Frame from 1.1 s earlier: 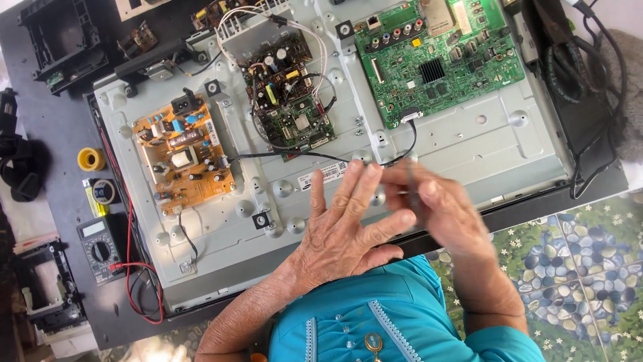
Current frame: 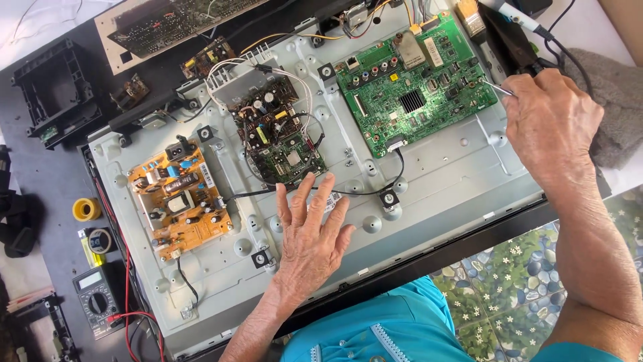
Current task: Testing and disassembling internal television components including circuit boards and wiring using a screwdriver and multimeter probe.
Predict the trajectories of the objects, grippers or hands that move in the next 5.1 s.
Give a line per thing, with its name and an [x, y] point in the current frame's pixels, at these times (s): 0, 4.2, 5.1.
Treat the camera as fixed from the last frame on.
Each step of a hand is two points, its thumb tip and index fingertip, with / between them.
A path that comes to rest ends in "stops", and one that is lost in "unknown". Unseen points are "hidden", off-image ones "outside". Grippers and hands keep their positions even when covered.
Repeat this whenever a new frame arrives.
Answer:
clear-handled screwdriver with brass cap: [510, 94] hidden [520, 32]
left hand: [354, 222]/[344, 203] [513, 61]/[512, 45] [513, 57]/[508, 54]
right hand: [510, 101]/[509, 90] [517, 38]/[522, 37] [520, 42]/[533, 0]

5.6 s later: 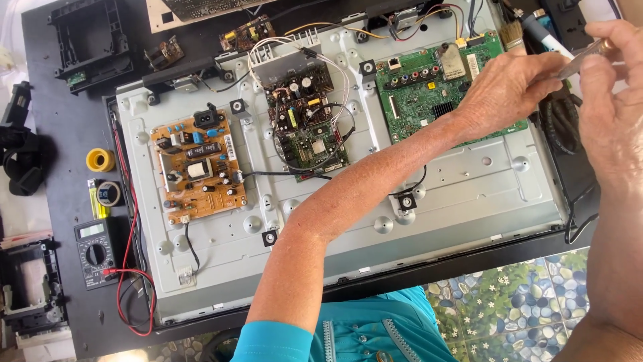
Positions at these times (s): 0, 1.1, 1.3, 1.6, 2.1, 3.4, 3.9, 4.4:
clear-handled screwdriver with brass cap: [573, 65] [574, 64] [574, 64] [571, 62] hidden [581, 64] [568, 59] [584, 73]
left hand: [557, 82]/[563, 72] [575, 76]/[581, 62] [581, 83]/[560, 68] [572, 81]/[548, 68] [566, 88]/[587, 68] [593, 80]/[575, 60] [601, 73]/[590, 53] [586, 88]/[561, 76]
right hand: [600, 59]/[590, 31] [583, 60]/[567, 69] [592, 84]/[570, 61] [524, 94]/[536, 80] [538, 83]/[546, 111] [520, 97]/[528, 120] [520, 93]/[529, 128] [519, 100]/[527, 125]

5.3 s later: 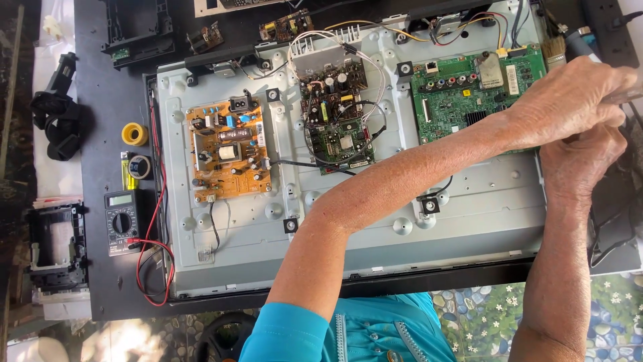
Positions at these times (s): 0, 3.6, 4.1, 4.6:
clear-handled screwdriver with brass cap: [619, 99] [250, 240] [240, 242] [235, 237]
left hand: [611, 116]/[603, 100] [254, 245]/[263, 228] [247, 245]/[250, 231] [241, 241]/[245, 227]
right hand: [556, 118]/[566, 147] [556, 110]/[558, 116] [563, 108]/[563, 111] [567, 108]/[560, 107]

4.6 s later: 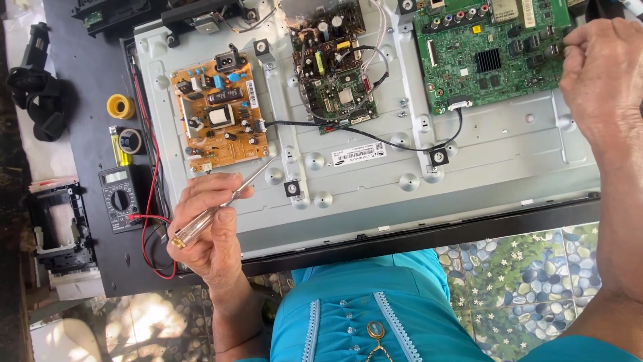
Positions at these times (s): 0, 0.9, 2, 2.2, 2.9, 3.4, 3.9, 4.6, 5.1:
clear-handled screwdriver with brass cap: [220, 205] [224, 205] [229, 200] [231, 198] [242, 197] stops
left hand: [226, 210]/[230, 194] [233, 206]/[232, 193] [235, 201]/[236, 190] [236, 200]/[238, 189] [249, 200]/[249, 188] stops
right hand: [581, 46]/[574, 45] [570, 54]/[573, 49] [576, 57]/[586, 77] [587, 62]/[579, 68] [430, 80]/[435, 79] [397, 97]/[405, 90] [405, 90]/[406, 90] [420, 96]/[398, 104] [425, 100]/[403, 106]

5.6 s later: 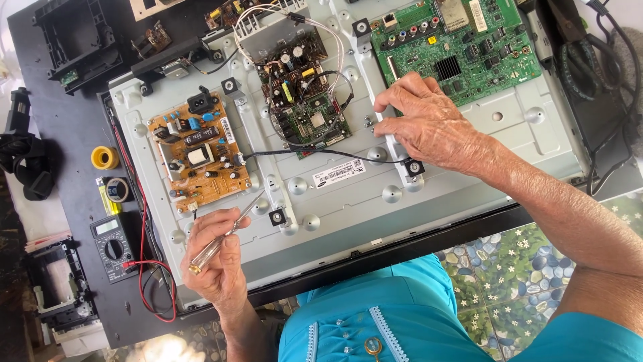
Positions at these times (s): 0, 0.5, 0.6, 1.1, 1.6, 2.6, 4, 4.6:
right hand: [396, 124]/[382, 131] [405, 109]/[376, 111] [404, 108]/[374, 112] [370, 138]/[370, 112] [361, 131]/[364, 118] [386, 110]/[366, 117] [390, 106]/[374, 111] [374, 114]/[375, 114]

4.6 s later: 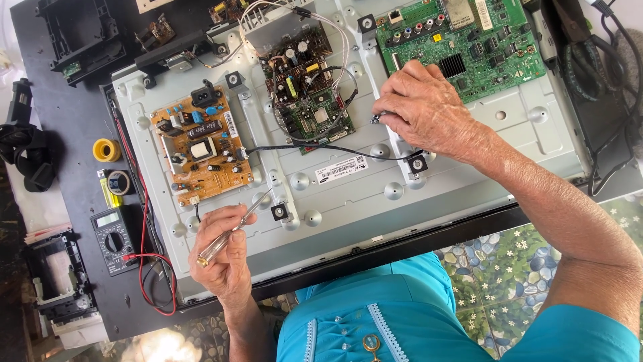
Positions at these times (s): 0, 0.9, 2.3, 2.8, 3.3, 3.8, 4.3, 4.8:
clear-handled screwdriver with brass cap: [232, 228] [230, 226] [233, 225] [235, 225] [236, 223] [238, 222] [238, 222] [271, 250]
left hand: [238, 232]/[237, 221] [235, 229]/[234, 216] [237, 228]/[237, 215] [240, 228]/[240, 218] [241, 225]/[243, 214] [243, 226]/[243, 213] [242, 226]/[243, 214] [298, 227]/[296, 217]
right hand: [378, 110]/[379, 110] [374, 36]/[367, 42] [369, 50]/[378, 57] [377, 55]/[382, 68] [366, 86]/[383, 89] [373, 101]/[381, 98] [366, 95]/[377, 96] [354, 216]/[347, 192]

